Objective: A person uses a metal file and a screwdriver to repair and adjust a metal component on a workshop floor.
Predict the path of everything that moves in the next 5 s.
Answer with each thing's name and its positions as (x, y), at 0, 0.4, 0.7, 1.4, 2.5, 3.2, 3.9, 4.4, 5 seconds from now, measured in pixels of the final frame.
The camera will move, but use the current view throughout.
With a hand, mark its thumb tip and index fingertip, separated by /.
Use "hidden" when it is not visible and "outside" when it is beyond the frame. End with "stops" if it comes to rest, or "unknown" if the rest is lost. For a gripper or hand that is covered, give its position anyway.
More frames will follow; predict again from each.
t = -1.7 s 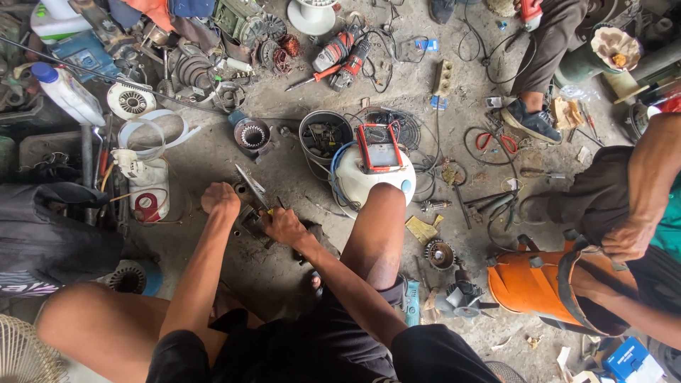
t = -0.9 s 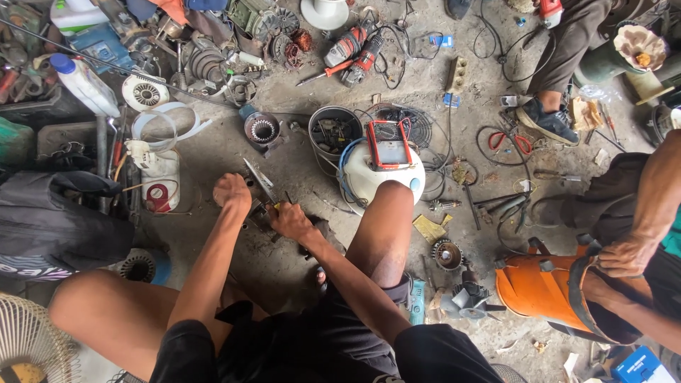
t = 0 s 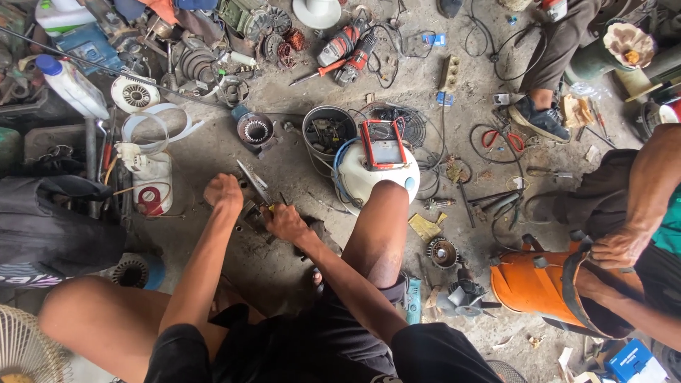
left hand: (226, 191)/(226, 192) (222, 198)/(225, 199) (223, 196)/(226, 198) (224, 198)/(223, 198) (212, 191)/(212, 192) (224, 196)/(229, 203) (230, 199)/(234, 202) (229, 198)/(232, 202) (220, 205)/(224, 206)

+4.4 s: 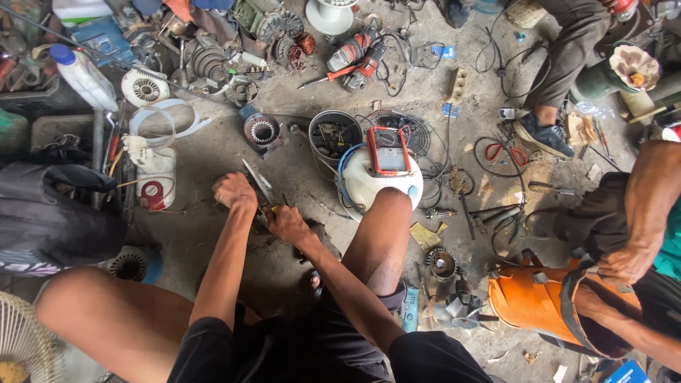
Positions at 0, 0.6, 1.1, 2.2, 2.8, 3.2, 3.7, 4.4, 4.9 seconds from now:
wire brush with yellow handle: (263, 191) (266, 192) (266, 193) (264, 188) (264, 186) (262, 193) (261, 206) (250, 208) (264, 216)
left hand: (231, 186)/(234, 191) (221, 194)/(225, 195) (234, 195)/(222, 202) (222, 190)/(227, 195) (236, 197)/(240, 201) (228, 208)/(228, 215) (247, 227)/(258, 232) (266, 226)/(272, 233) (228, 213)/(223, 204)
right hand: (276, 212)/(267, 207) (278, 211)/(271, 204) (270, 210)/(269, 206) (280, 209)/(270, 208) (280, 207)/(271, 206) (277, 212)/(266, 211) (270, 219)/(280, 232) (259, 225)/(270, 240) (275, 231)/(277, 248)

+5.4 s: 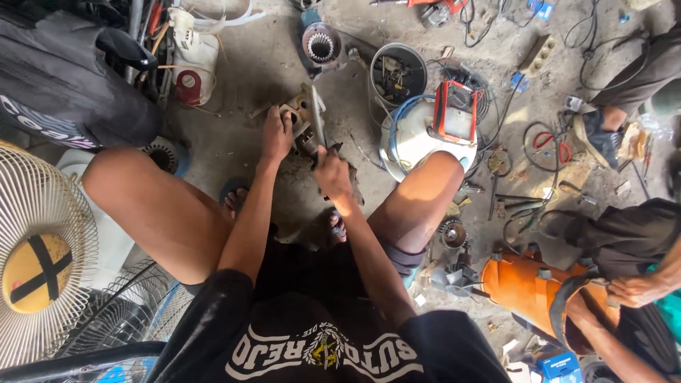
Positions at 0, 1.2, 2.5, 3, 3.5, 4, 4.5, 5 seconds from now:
wire brush with yellow handle: (319, 126) (312, 115) (307, 86) (308, 82) (303, 80) (304, 88) (313, 104) (310, 104)
metal pump housing with rotor: (301, 123) (294, 114) (290, 113) (295, 116) (292, 111) (291, 110) (294, 115) (294, 117)
right hand: (325, 146)/(325, 164) (316, 144)/(323, 153) (312, 109)/(322, 122) (305, 113)/(315, 117) (306, 118)/(318, 115) (304, 124)/(319, 124) (310, 139)/(319, 134) (311, 135)/(320, 141)

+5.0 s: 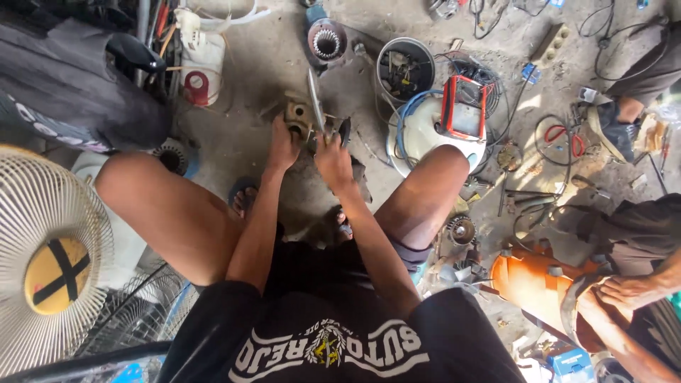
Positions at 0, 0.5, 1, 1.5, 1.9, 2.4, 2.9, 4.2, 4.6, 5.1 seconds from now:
wire brush with yellow handle: (317, 106) (312, 104) (308, 88) (305, 86) (312, 128) (315, 128) (323, 129) (337, 104) (321, 108) (323, 86)
metal pump housing with rotor: (301, 119) (297, 117) (297, 113) (297, 107) (301, 115) (299, 118) (298, 119) (298, 119) (304, 116) (305, 98)
left hand: (292, 129)/(284, 110) (291, 128)/(284, 108) (290, 125)/(282, 106) (295, 122)/(283, 103) (291, 133)/(284, 113) (294, 131)/(284, 111) (293, 137)/(284, 116) (290, 141)/(276, 119) (294, 136)/(279, 117) (296, 113)/(280, 96)
right hand: (317, 138)/(326, 144) (315, 136)/(325, 145) (310, 116)/(324, 124) (310, 119)/(328, 125) (314, 153)/(330, 161) (319, 152)/(333, 160) (326, 157)/(338, 167) (339, 120)/(333, 139) (319, 141)/(327, 149) (318, 121)/(328, 129)

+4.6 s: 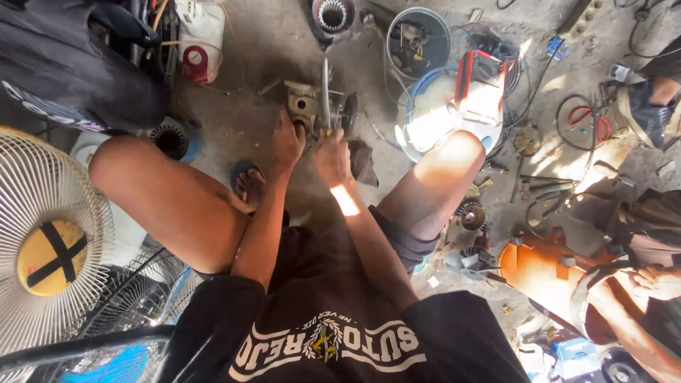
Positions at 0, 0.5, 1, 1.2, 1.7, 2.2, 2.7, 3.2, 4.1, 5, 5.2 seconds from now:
wire brush with yellow handle: (326, 98) (328, 75) (322, 65) (321, 72) (320, 91) (314, 69) (314, 75) (314, 69) (325, 82) (312, 41) (338, 47)
metal pump housing with rotor: (309, 106) (309, 87) (301, 87) (303, 94) (300, 97) (296, 88) (298, 94) (297, 88) (303, 87) (301, 86) (308, 80)
left hand: (298, 127)/(283, 108) (300, 103)/(283, 85) (302, 100)/(280, 79) (300, 107)/(281, 84) (298, 106)/(276, 83) (294, 103)/(274, 80) (295, 105)/(275, 81) (294, 102)/(273, 83) (300, 102)/(279, 82) stops
right hand: (323, 132)/(332, 141) (323, 112)/(334, 120) (322, 112)/(329, 108) (322, 104)/(332, 108) (321, 119)/(331, 128) (316, 101)/(329, 108) (316, 105)/(330, 113) (316, 92)/(333, 99) (326, 114)/(342, 122) (319, 78)/(327, 82) (337, 89)/(345, 79)

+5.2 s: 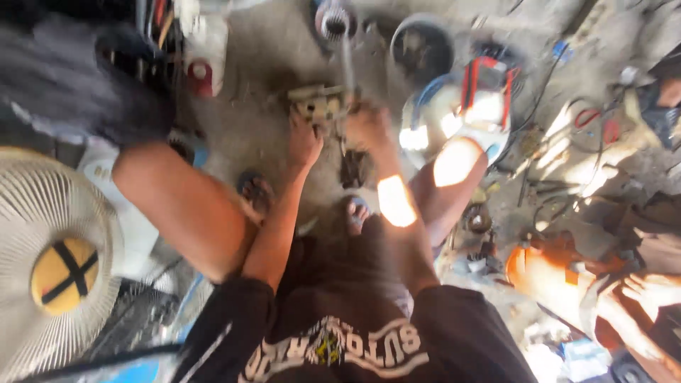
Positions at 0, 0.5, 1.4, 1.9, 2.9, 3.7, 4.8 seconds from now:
wire brush with yellow handle: (348, 77) (382, 135) (370, 140) (375, 152) stops
metal pump housing with rotor: (319, 107) (330, 117) (327, 128) (324, 133) (324, 133) (322, 127) (324, 126)
left hand: (312, 132)/(293, 108) (320, 132)/(323, 97) (317, 151)/(296, 113) (315, 153)/(296, 117) (315, 152)/(296, 115) (312, 143)/(291, 107) (315, 138)/(309, 130)
right hand: (347, 116)/(354, 106) (377, 145)/(378, 156) (359, 168)/(367, 169) (337, 114)/(335, 127) (349, 106)/(345, 124) (337, 147)/(331, 119) (299, 129)/(293, 126)

